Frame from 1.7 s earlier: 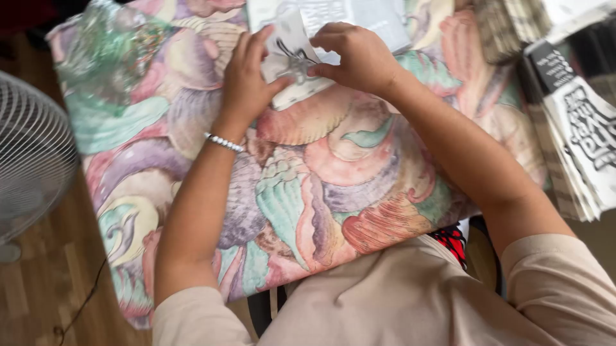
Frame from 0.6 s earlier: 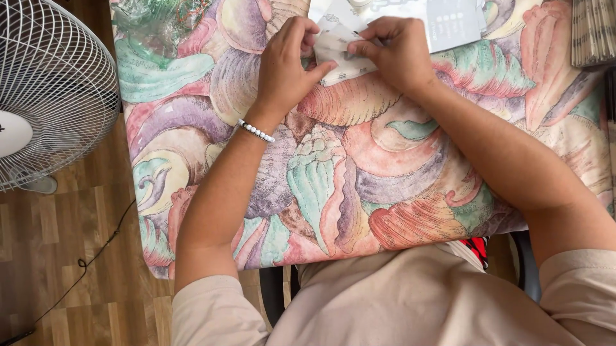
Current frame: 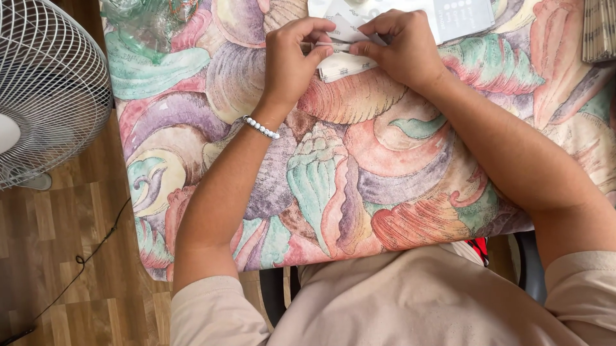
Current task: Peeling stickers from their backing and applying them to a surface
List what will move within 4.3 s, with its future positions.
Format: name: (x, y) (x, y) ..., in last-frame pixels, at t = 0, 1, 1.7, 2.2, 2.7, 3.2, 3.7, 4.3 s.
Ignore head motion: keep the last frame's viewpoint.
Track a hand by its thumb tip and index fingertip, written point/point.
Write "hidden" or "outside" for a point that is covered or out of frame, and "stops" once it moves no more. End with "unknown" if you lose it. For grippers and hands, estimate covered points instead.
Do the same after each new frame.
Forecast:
printed shawarma paper wrapper: (375, 13) (371, 7) (386, 42) (392, 56) (386, 53) (394, 47) (393, 55) (410, 48)
left hand: (332, 50)/(334, 25) (328, 6)/(305, 18) (320, 57)/(324, 66) (321, 60)/(269, 18) (312, 61)/(316, 50) (320, 66)/(318, 55) (318, 67)/(316, 54) (332, 79)/(332, 69)
right hand: (349, 49)/(360, 35) (391, 6)/(421, 0) outside (466, 37)/(481, 19) (461, 36)/outside (468, 34)/(495, 5) (458, 49)/(482, 5) (460, 50)/(498, 4)

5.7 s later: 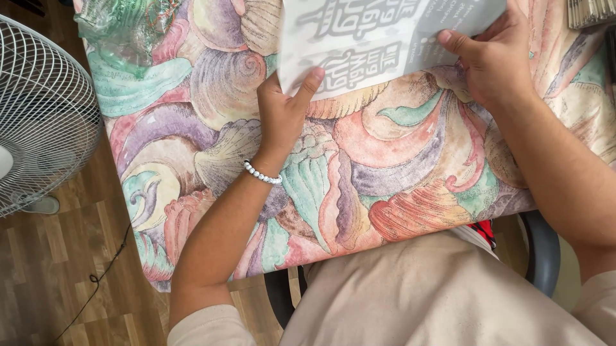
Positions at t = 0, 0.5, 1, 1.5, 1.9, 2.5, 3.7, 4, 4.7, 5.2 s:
printed shawarma paper wrapper: (380, 40) (375, 42) (395, 114) (387, 144) (385, 144) (390, 144) (387, 150) (385, 151) (387, 150) (390, 147)
left hand: (320, 74)/(316, 62) (319, 76)/(318, 66) (332, 156)/(335, 152) (318, 91)/(327, 86) (315, 95)/(318, 91) (305, 88)/(314, 90) (314, 96)/(316, 102) (314, 104)/(318, 99) (334, 118)/(347, 90) (333, 112)/(359, 92)

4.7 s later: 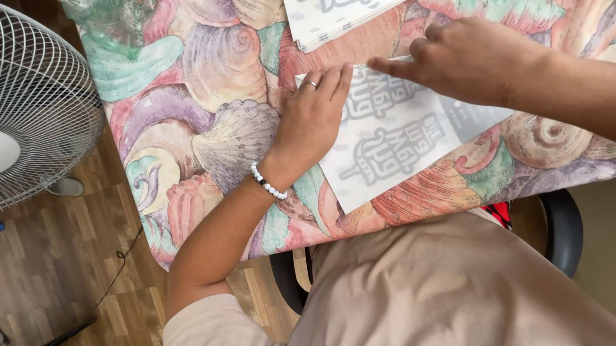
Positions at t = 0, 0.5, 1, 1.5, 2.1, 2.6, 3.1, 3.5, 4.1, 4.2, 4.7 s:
printed shawarma paper wrapper: (395, 130) (399, 126) (394, 123) (392, 128) (398, 133) (392, 128) (390, 126) (429, 88) (414, 22) (420, 17) (444, 60)
left hand: (337, 96)/(350, 64) (335, 90)/(363, 65) (344, 92)/(363, 61) (345, 87)/(365, 60) (338, 103)/(355, 64) (335, 100)/(354, 67) (364, 87)/(358, 66) (392, 73)/(393, 57) (358, 70)/(357, 56) (357, 71)/(359, 60) (336, 165)/(351, 114)
right hand: (433, 57)/(373, 61) (450, 63)/(446, 63) (387, 70)/(397, 66) (408, 73)/(404, 73) (375, 79)/(375, 81) (426, 69)/(428, 73) (462, 52)/(462, 58) (540, 26)/outside (454, 23)/(458, 9) (461, 22)/(468, 12) (508, 26)/(602, 18)

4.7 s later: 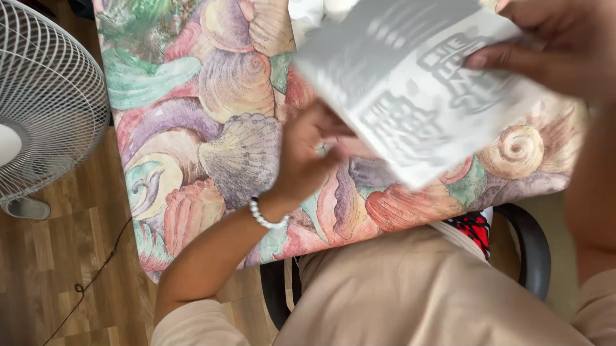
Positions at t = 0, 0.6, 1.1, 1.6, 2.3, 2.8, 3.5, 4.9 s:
printed shawarma paper wrapper: (424, 86) (396, 123) (416, 116) (423, 121) (412, 118) (414, 119) (417, 120) (419, 123)
left hand: (346, 151)/(353, 120) (324, 109)/(328, 102) (340, 131)/(346, 135) (339, 159)/(345, 156) (337, 157)/(341, 154) (331, 158)/(337, 164) (335, 155)/(337, 162) (337, 156)/(339, 161)
right hand: (470, 62)/(533, 58) (385, 76)/(372, 47) (382, 180)/(373, 162) (379, 163)/(370, 154) (377, 156)/(373, 152) (415, 153)/(404, 149) (387, 155)/(382, 150) (446, 147)/(440, 142)

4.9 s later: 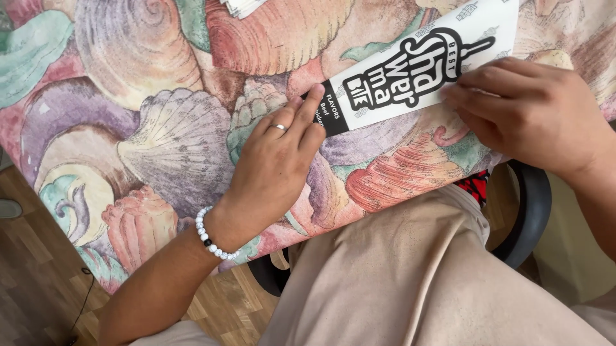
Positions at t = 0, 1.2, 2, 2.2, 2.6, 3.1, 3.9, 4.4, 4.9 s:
printed shawarma paper wrapper: (419, 72) (407, 76) (401, 77) (412, 72) (408, 70) (399, 77) (448, 94) hidden hidden
left hand: (309, 137)/(313, 141) (305, 144)/(347, 121) (307, 147)/(353, 122) (309, 147)/(357, 124) (310, 138)/(327, 117) (316, 115)/(321, 107) (332, 89)/(332, 97) outside (279, 7)/outside
right hand: (455, 100)/(447, 92) (424, 109)/(410, 105) (430, 41)/(401, 27) (518, 15)/(502, 1) (486, 90)/(474, 95) (451, 36)/(416, 19) outside outside unknown

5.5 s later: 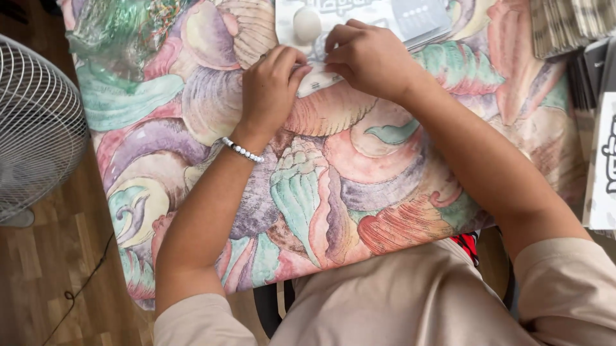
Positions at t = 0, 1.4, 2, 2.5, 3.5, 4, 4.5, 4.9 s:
printed shawarma paper wrapper: (361, 17) (359, 25) (354, 33) (356, 29) (351, 25) (342, 7) outside (311, 32)
small white bottle: (307, 24) (307, 24) (307, 24) (307, 24) (322, 25) (334, 26) (345, 28) hidden
left hand: (312, 70)/(304, 64) (305, 64)/(295, 52) (301, 59)/(289, 40) (298, 79)/(301, 74) (309, 67)/(306, 61) (305, 41)/(285, 55) outside (278, 68)/(277, 67)
right hand: (327, 66)/(329, 64) (318, 68)/(322, 63) (320, 54)/(325, 43) (325, 49)/(332, 48) outside/(320, 2) unknown

